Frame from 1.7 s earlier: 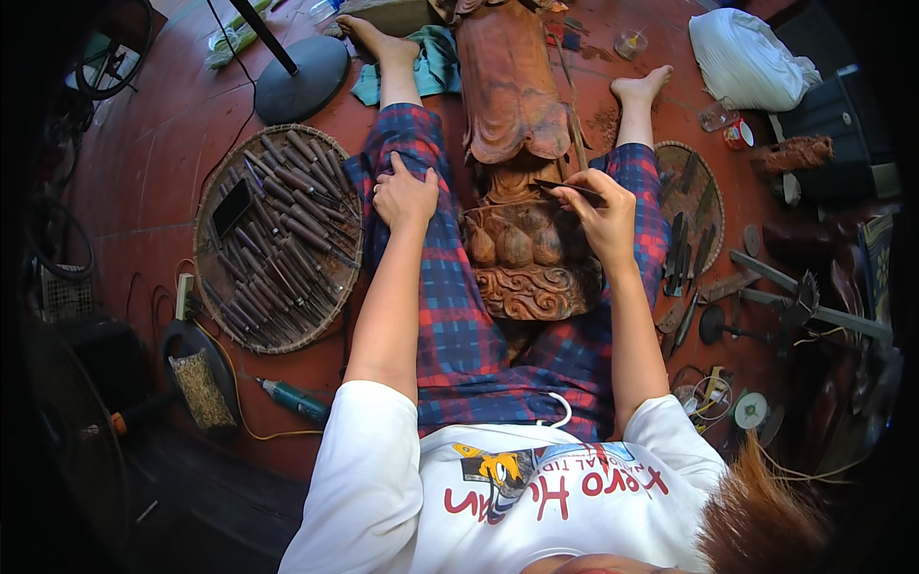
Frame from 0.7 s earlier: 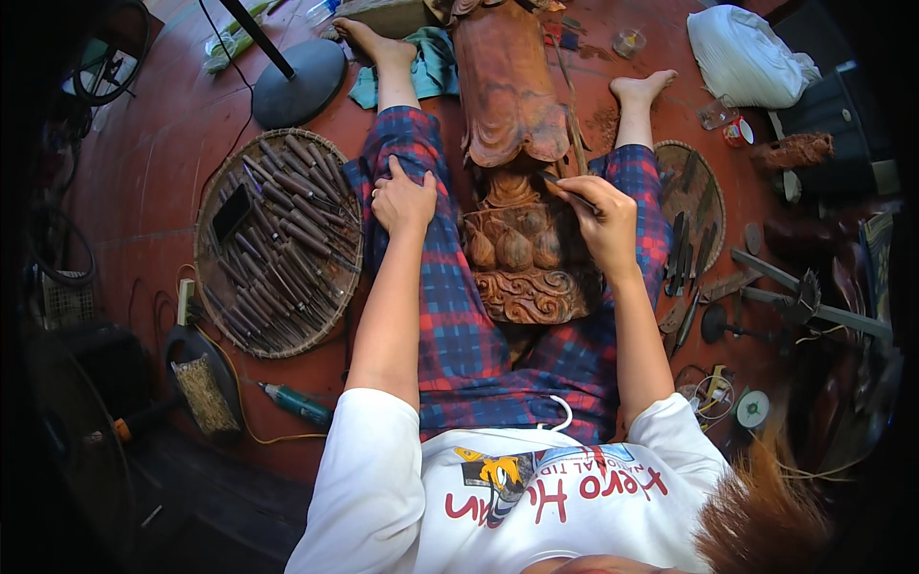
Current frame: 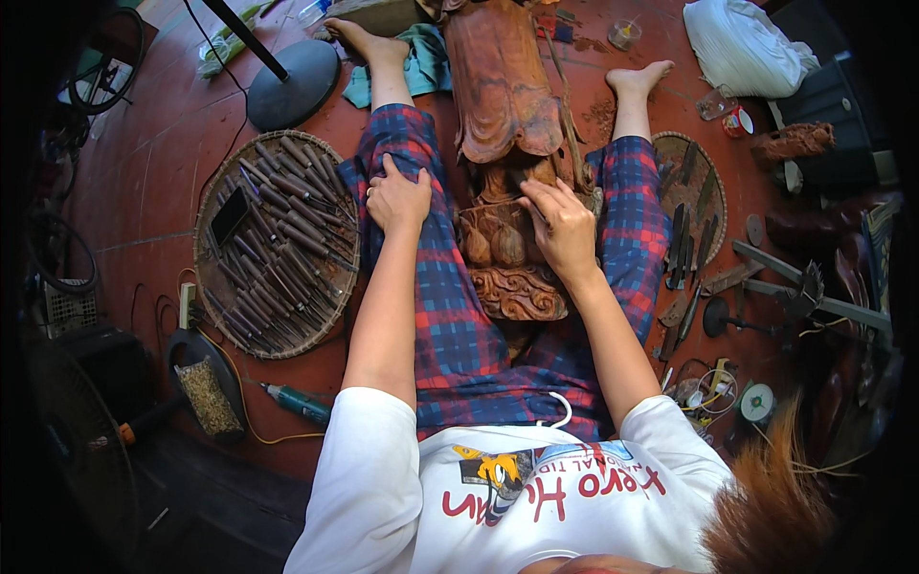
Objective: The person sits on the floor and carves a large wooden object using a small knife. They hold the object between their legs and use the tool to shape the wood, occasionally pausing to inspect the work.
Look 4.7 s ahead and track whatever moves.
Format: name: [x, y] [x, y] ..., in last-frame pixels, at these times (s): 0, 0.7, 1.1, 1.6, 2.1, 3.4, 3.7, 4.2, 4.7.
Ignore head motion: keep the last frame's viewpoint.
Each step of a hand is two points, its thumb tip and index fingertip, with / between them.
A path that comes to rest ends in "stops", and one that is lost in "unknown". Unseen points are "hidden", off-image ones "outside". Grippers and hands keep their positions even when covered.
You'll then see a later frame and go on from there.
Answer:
flat steel carving blade: [543, 207] [546, 201] [552, 200] [546, 196] [551, 195] [550, 195] [558, 204] [566, 207] [553, 208]
left hand: [421, 172]/[381, 156] [420, 172]/[380, 157] [422, 174]/[382, 157] [420, 174]/[381, 160] [420, 171]/[380, 157] [399, 160]/[369, 162] [270, 188]/[252, 206] [258, 189]/[244, 208] [431, 173]/[391, 158]
right hand: [529, 195]/[532, 180] [532, 193]/[530, 179] [536, 192]/[539, 176] [533, 193]/[535, 179] [537, 189]/[540, 176] [542, 191]/[540, 176] [547, 197]/[545, 182] [557, 201]/[553, 185] [537, 205]/[539, 187]

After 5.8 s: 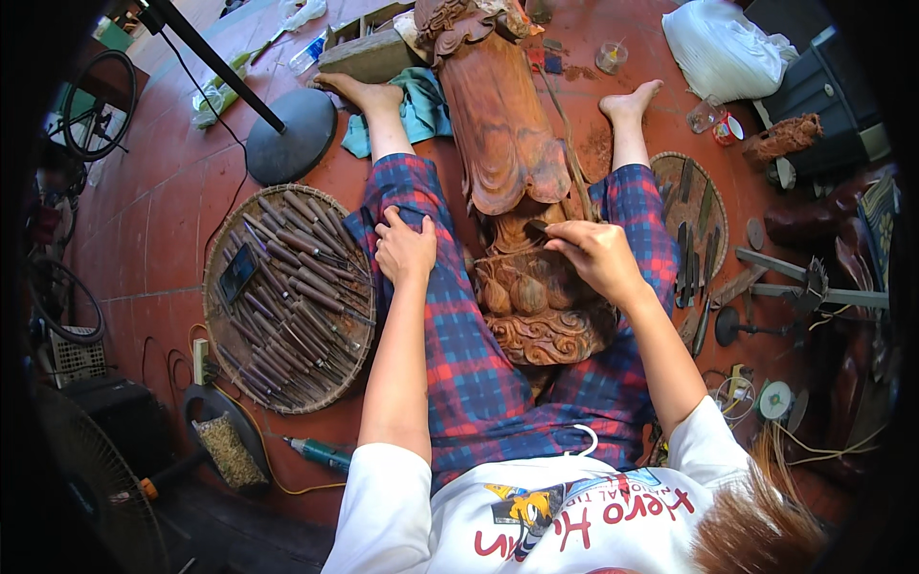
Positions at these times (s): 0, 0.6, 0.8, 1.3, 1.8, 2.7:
flat steel carving blade: [561, 238] [567, 236] [564, 234] [563, 237] [565, 237] [569, 218]
right hand: [554, 243]/[554, 227] [552, 227]/[571, 230] [551, 225]/[572, 227] [547, 226]/[565, 229] [547, 226]/[568, 229] [552, 212]/[573, 219]

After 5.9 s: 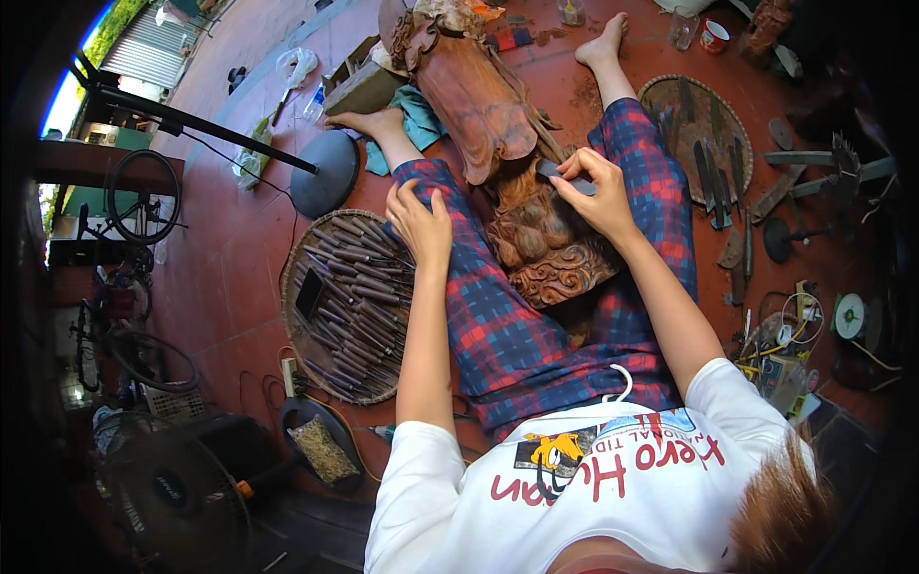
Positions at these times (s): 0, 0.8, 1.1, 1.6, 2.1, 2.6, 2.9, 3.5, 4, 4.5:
flat steel carving blade: [567, 178] [553, 180] [555, 180] [555, 181] [556, 178] [554, 172] [555, 174] [560, 169] [558, 161] [554, 161]
left hand: [444, 202]/[420, 193] [457, 214]/[421, 214] [458, 212]/[423, 213] stops
right hand: [556, 179]/[574, 178] [540, 176]/[557, 174] [543, 173]/[559, 173] [544, 172]/[563, 175] [542, 170]/[558, 172] [541, 169]/[559, 169] [543, 169]/[563, 168] [545, 163]/[564, 162] [540, 162]/[560, 157] [537, 164]/[551, 158]

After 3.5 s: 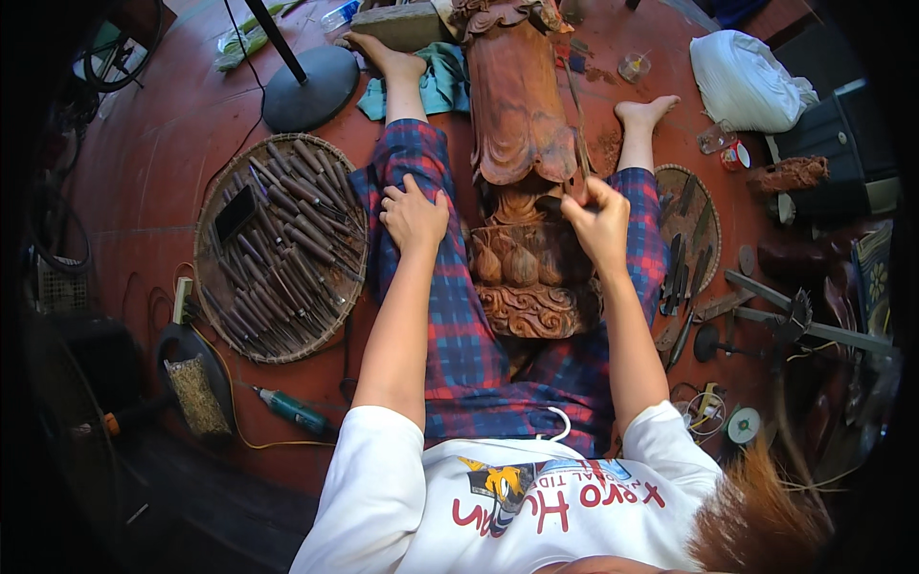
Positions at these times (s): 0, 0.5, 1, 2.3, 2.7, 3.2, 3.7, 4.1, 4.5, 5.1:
flat steel carving blade: [577, 208] [580, 200] [575, 198] [574, 196] [575, 197] [580, 202] [588, 206] [601, 199] [618, 204] [616, 225]
right hand: [566, 195]/[585, 203] [562, 191]/[583, 198] [558, 192]/[574, 193] [558, 189]/[576, 191] [558, 190]/[576, 192] [561, 192]/[581, 194] [566, 192]/[586, 202] [580, 181]/[591, 204] [643, 193]/[624, 190] [633, 222]/[622, 214]

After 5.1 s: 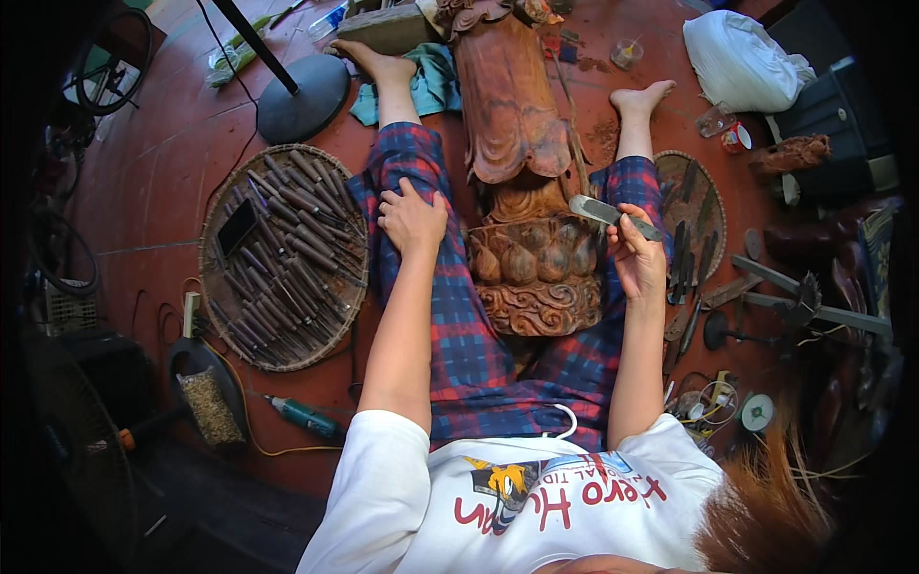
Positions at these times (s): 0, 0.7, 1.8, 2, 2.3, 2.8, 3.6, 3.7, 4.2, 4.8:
flat steel carving blade: [615, 217] [619, 221] [569, 210] [571, 202] [569, 214] [665, 241] [647, 246] [649, 247] [639, 244] [625, 222]
right hand: [632, 213]/[620, 205] [650, 217]/[631, 213] [554, 194]/[572, 205] [556, 190]/[573, 201] [558, 203]/[576, 213] [672, 246]/[674, 233] [651, 253]/[651, 235] [655, 252]/[654, 235] [653, 237]/[644, 230] [638, 215]/[630, 211]

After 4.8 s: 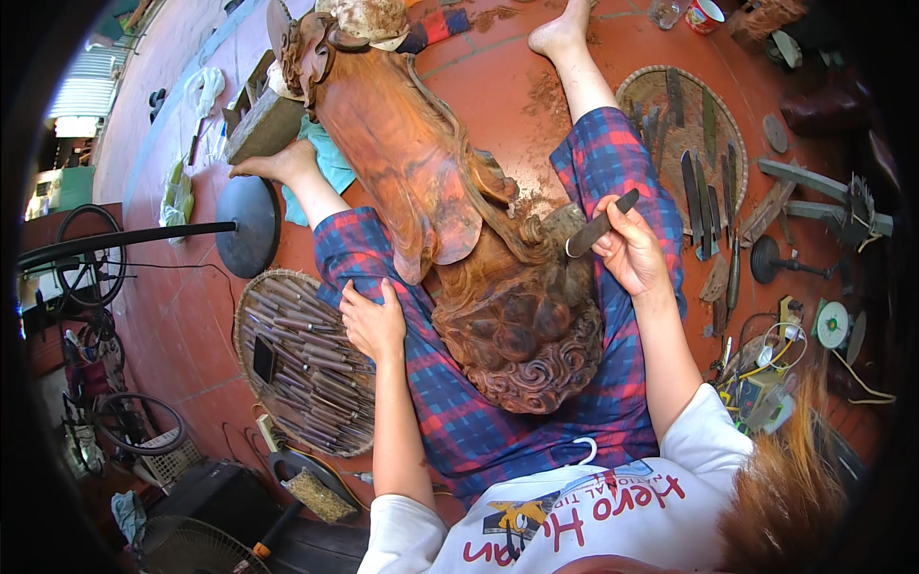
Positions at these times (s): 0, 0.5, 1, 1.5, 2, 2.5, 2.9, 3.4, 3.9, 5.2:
flat steel carving blade: [602, 222] [559, 195] [542, 166] [560, 177] [545, 211] [552, 176] [517, 188] [515, 206] stops
left hand: [384, 282]/[347, 286] [364, 295]/[351, 289] [397, 304]/[369, 291] [385, 303]/[373, 294] [434, 285]/[418, 272] [447, 287]/[418, 270] [493, 249]/[408, 192] [497, 249]/[423, 190] stops
right hand: [615, 205]/[603, 205] [567, 166]/[548, 184] [537, 156]/[536, 158] [553, 179]/[547, 169] [528, 221]/[521, 214] [552, 160]/[546, 161] [514, 187]/[505, 191] [510, 193]/[508, 184] [508, 195]/[504, 189] [505, 198]/[499, 195]

